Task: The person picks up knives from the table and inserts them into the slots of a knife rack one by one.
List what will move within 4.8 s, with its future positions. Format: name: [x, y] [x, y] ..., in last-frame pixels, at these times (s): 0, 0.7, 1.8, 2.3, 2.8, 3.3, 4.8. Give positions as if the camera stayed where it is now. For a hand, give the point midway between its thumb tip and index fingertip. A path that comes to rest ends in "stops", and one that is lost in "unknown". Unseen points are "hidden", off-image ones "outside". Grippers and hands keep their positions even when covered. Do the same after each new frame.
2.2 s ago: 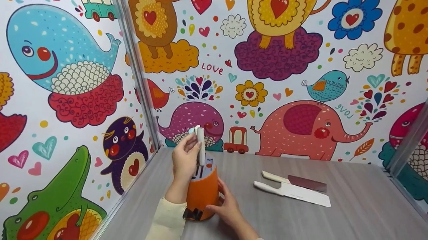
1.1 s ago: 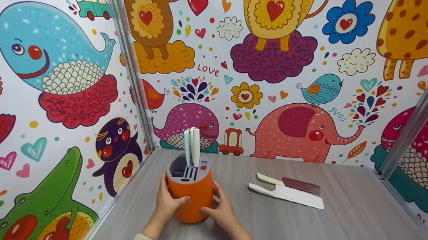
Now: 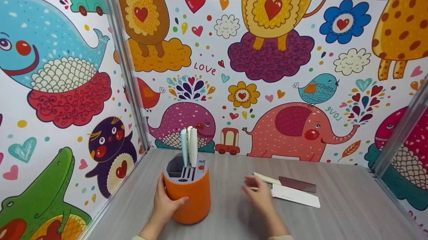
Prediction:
white cleaver: [286, 193] [288, 194] [287, 196] [272, 193] [261, 185] [256, 187] [249, 191]
left hand: [176, 184] [176, 183] [176, 183] [177, 183] [176, 184] [183, 183] [252, 174]
right hand: [242, 186] [260, 190] [258, 197] [261, 176] [264, 171] [257, 175] [246, 180]

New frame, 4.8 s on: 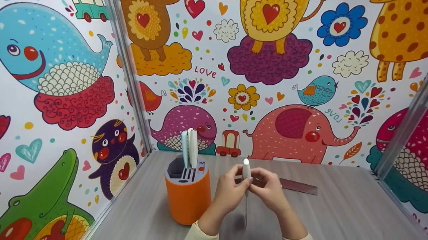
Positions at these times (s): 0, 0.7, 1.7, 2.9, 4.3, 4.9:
white cleaver: [247, 191] [238, 182] [189, 147] [192, 144] [193, 154] [192, 160]
left hand: [251, 175] [240, 160] [186, 123] [191, 119] [194, 136] [193, 144]
right hand: [245, 181] [247, 184] [203, 191] stops

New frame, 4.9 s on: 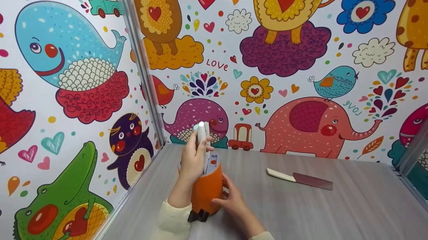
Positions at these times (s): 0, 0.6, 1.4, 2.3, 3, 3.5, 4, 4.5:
left hand: [206, 137] [209, 145] [208, 151] [182, 167] [191, 175] stops
right hand: [215, 185] [215, 185] [216, 187] [216, 187] [220, 187] [257, 179] [280, 175] [278, 183]

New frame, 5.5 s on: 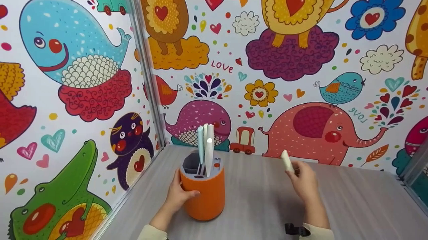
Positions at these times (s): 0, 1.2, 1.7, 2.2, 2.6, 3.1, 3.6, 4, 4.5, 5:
cream-handled steel knife: [294, 177] [256, 179] [246, 184] [236, 190] [224, 187] [204, 167] [183, 147] [187, 141] stops
left hand: [192, 178] [231, 177] [240, 171] [240, 173] [230, 169] [203, 146] [182, 127] [185, 117] stops
right hand: [287, 170] [253, 169] [243, 175] [233, 180] [246, 173] [224, 185] [218, 187] stops

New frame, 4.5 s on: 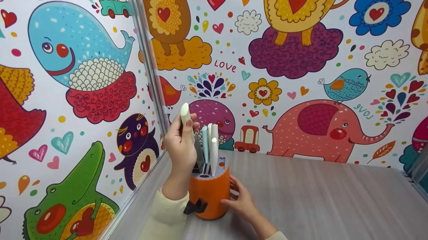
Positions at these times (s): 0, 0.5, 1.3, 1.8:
cream-handled steel knife: [194, 141] [195, 140] [206, 153] [204, 157]
left hand: [189, 117] [190, 116] [206, 135] [206, 145]

